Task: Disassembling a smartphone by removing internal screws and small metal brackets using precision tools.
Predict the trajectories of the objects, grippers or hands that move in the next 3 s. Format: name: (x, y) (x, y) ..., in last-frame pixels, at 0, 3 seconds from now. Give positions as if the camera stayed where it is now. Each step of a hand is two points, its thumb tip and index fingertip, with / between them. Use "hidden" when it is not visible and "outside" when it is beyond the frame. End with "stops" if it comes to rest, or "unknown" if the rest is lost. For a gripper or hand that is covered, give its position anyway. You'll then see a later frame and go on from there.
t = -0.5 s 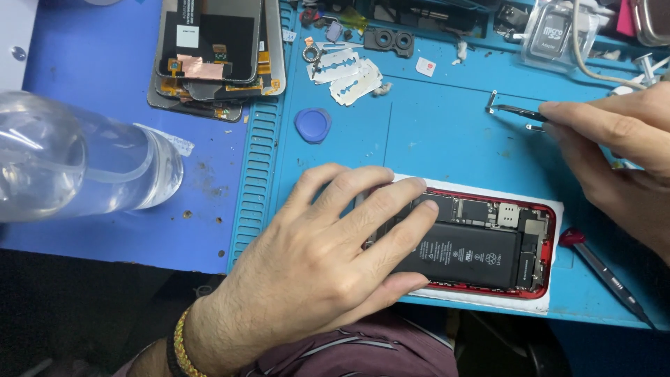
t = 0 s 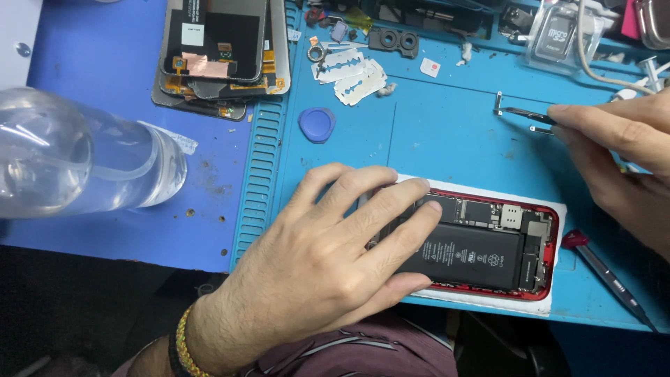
left hand: (434, 275)/(429, 210) (446, 257)/(437, 201)

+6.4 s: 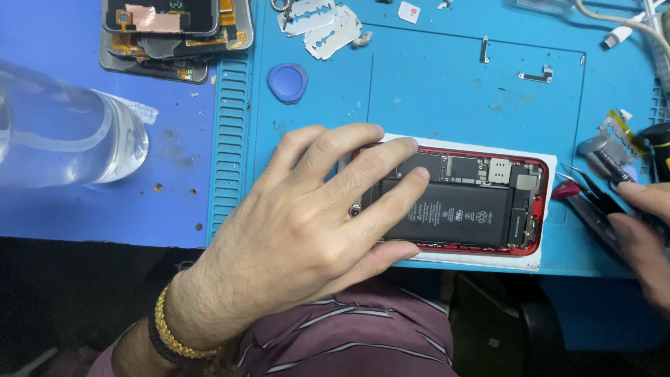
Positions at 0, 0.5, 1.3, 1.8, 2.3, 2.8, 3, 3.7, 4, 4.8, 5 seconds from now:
left hand: (422, 242)/(413, 175) (416, 249)/(409, 177) (419, 247)/(407, 176) (414, 252)/(407, 176) stops
right hand: (615, 226)/(615, 186) (491, 218)/(493, 181) (491, 217)/(486, 172) (482, 202)/(490, 174) (475, 190)/(490, 169) (531, 198)/(532, 160) (501, 217)/(492, 172) (495, 213)/(486, 177) (491, 211)/(484, 181) (508, 214)/(487, 182) (510, 219)/(488, 181)

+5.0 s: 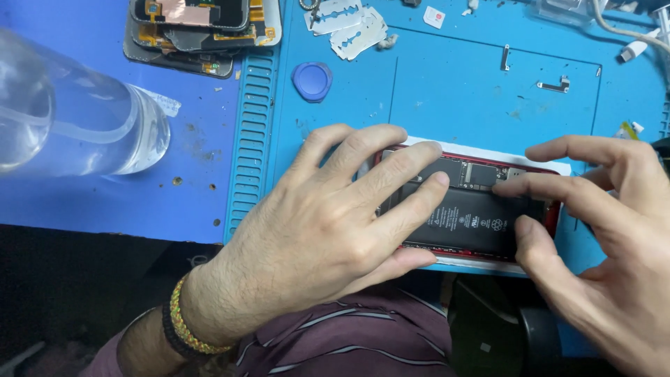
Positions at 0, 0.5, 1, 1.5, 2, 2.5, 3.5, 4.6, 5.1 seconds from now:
precision screwdriver with red cap: (604, 222) (604, 222) (604, 222) (604, 222) (604, 222) (604, 222) (636, 211) hidden hidden
left hand: (436, 254)/(433, 177) (438, 256)/(433, 176) (435, 256)/(431, 177) (450, 252)/(440, 178) (450, 251)/(443, 178) (439, 253)/(443, 178) (453, 249)/(425, 103) (450, 249)/(428, 95) (455, 239)/(419, 97)
right hand: (528, 221)/(507, 183) (516, 210)/(513, 181) (602, 196)/(604, 189) (542, 234)/(530, 179) (521, 235)/(507, 186) (651, 220)/(652, 191) (642, 236)/(636, 222) (641, 173)/(644, 172) unknown

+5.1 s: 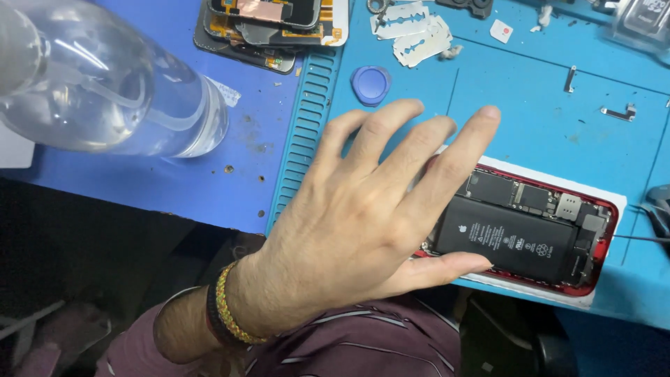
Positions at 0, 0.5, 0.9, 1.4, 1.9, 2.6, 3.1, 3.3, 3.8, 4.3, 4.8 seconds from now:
precision screwdriver with red cap: hidden (598, 250) hidden hidden hidden hidden outside outside outside hidden hidden
left hand: (496, 262)/(486, 118) (496, 270)/(445, 144) (486, 303)/(475, 112) (485, 285)/(453, 147) (487, 284)/(451, 144) (491, 287)/(464, 153) (551, 230)/(605, 186) (576, 240)/(575, 199) (574, 235)/(561, 213) (496, 300)/(468, 166) (478, 288)/(456, 163)

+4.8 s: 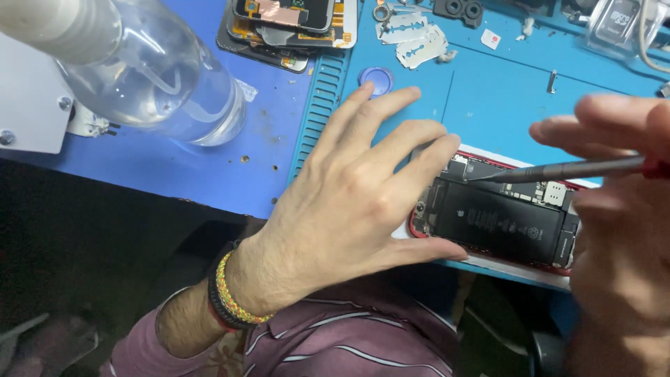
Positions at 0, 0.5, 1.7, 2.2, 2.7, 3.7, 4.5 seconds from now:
precision screwdriver with red cap: (571, 171) (569, 168) (574, 170) (623, 159) (633, 74) (604, 52) (615, 46)
left hand: (473, 258)/(450, 144) (478, 255)/(445, 139) (479, 256)/(445, 141) (482, 261)/(444, 142) (485, 258)/(446, 137) (489, 249)/(446, 136) (488, 250)/(445, 135)
right hand: (599, 178)/(642, 112) (625, 168)/(656, 113) (535, 178)/(653, 121) (624, 150)/(626, 121) outside/(638, 58) (645, 37)/(599, 41) (607, 45)/(570, 29)

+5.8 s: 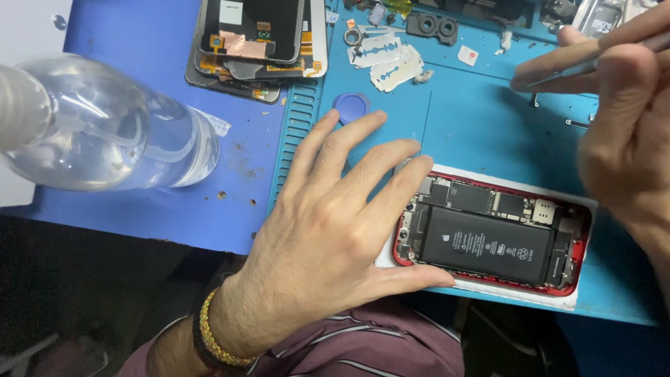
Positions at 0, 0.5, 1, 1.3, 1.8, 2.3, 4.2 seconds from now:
precision screwdriver with red cap: (591, 65) (598, 61) (604, 57) (608, 54) (580, 79) hidden (624, 182)

